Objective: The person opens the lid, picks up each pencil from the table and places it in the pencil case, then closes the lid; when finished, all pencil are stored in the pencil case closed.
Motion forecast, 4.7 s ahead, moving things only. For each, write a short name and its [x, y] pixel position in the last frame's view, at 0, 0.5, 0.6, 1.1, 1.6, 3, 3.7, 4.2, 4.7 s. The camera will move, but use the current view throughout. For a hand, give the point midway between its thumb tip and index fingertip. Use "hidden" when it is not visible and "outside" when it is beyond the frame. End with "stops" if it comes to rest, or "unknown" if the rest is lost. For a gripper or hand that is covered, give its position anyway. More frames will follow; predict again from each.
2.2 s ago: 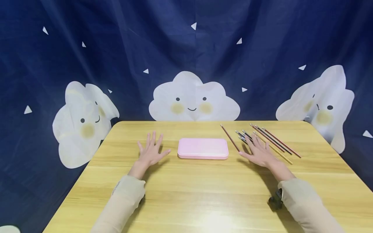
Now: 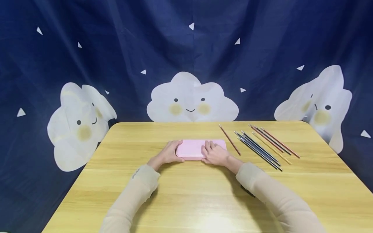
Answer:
right hand: [201, 152] [203, 153] [206, 154] [223, 137] [222, 129] [223, 140] [242, 139] [264, 139] [281, 142]

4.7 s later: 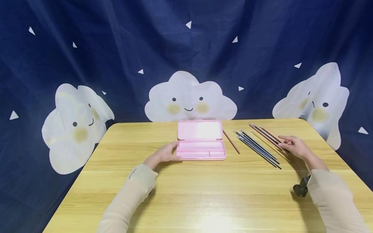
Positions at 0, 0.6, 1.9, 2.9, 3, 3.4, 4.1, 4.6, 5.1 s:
red pencil: [278, 140] [278, 140] [270, 131] [220, 141] [217, 142] [203, 146] [199, 147] [199, 149] hidden
right hand: [280, 140] [284, 143] [280, 139] [229, 144] [225, 145] [214, 146] [208, 148] [207, 149] [212, 147]

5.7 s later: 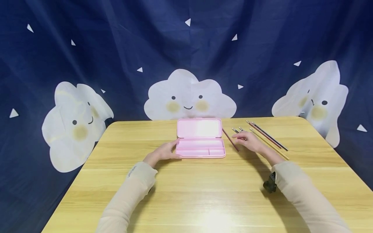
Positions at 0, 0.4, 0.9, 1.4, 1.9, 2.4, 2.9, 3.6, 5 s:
dark blue pencil: [270, 137] [270, 137] [270, 137] [270, 137] [270, 136] [270, 136] [256, 130] [224, 137] [201, 145]
right hand: [234, 140] [250, 136] [272, 135] [282, 142] [280, 145] [281, 146] [268, 140] [237, 143] [213, 146]

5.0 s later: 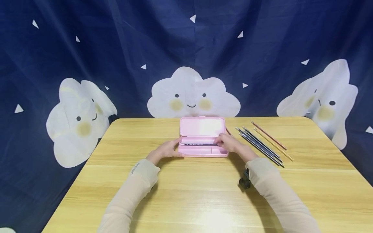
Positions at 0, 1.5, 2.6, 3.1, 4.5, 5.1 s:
red pencil: [269, 135] [269, 135] [269, 135] [268, 134] [216, 137] [203, 141]
right hand: [216, 145] [249, 134] [277, 143] [278, 142] [229, 142] [216, 142]

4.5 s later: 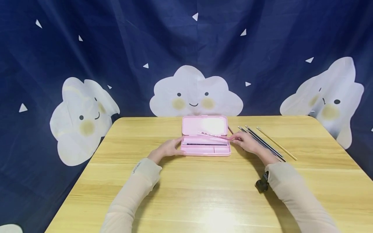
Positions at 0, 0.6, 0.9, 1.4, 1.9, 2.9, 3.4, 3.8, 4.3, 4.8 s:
red pencil: [219, 137] [206, 140] stops
right hand: [231, 141] [218, 141] [216, 142] [216, 143] [216, 141] [233, 136] [249, 134] [262, 134] [274, 139] [278, 145]

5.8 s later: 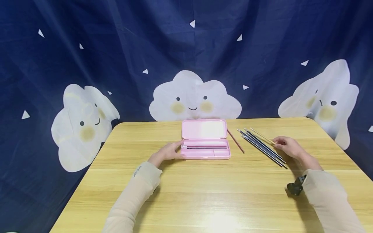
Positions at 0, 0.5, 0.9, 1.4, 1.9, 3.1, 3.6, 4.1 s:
yellow pencil: [268, 140] [263, 138] [256, 140] [243, 139] [227, 140] [203, 142] [203, 144] [202, 145]
right hand: [274, 144] [268, 141] [259, 141] [246, 141] [231, 141] [207, 143] stops

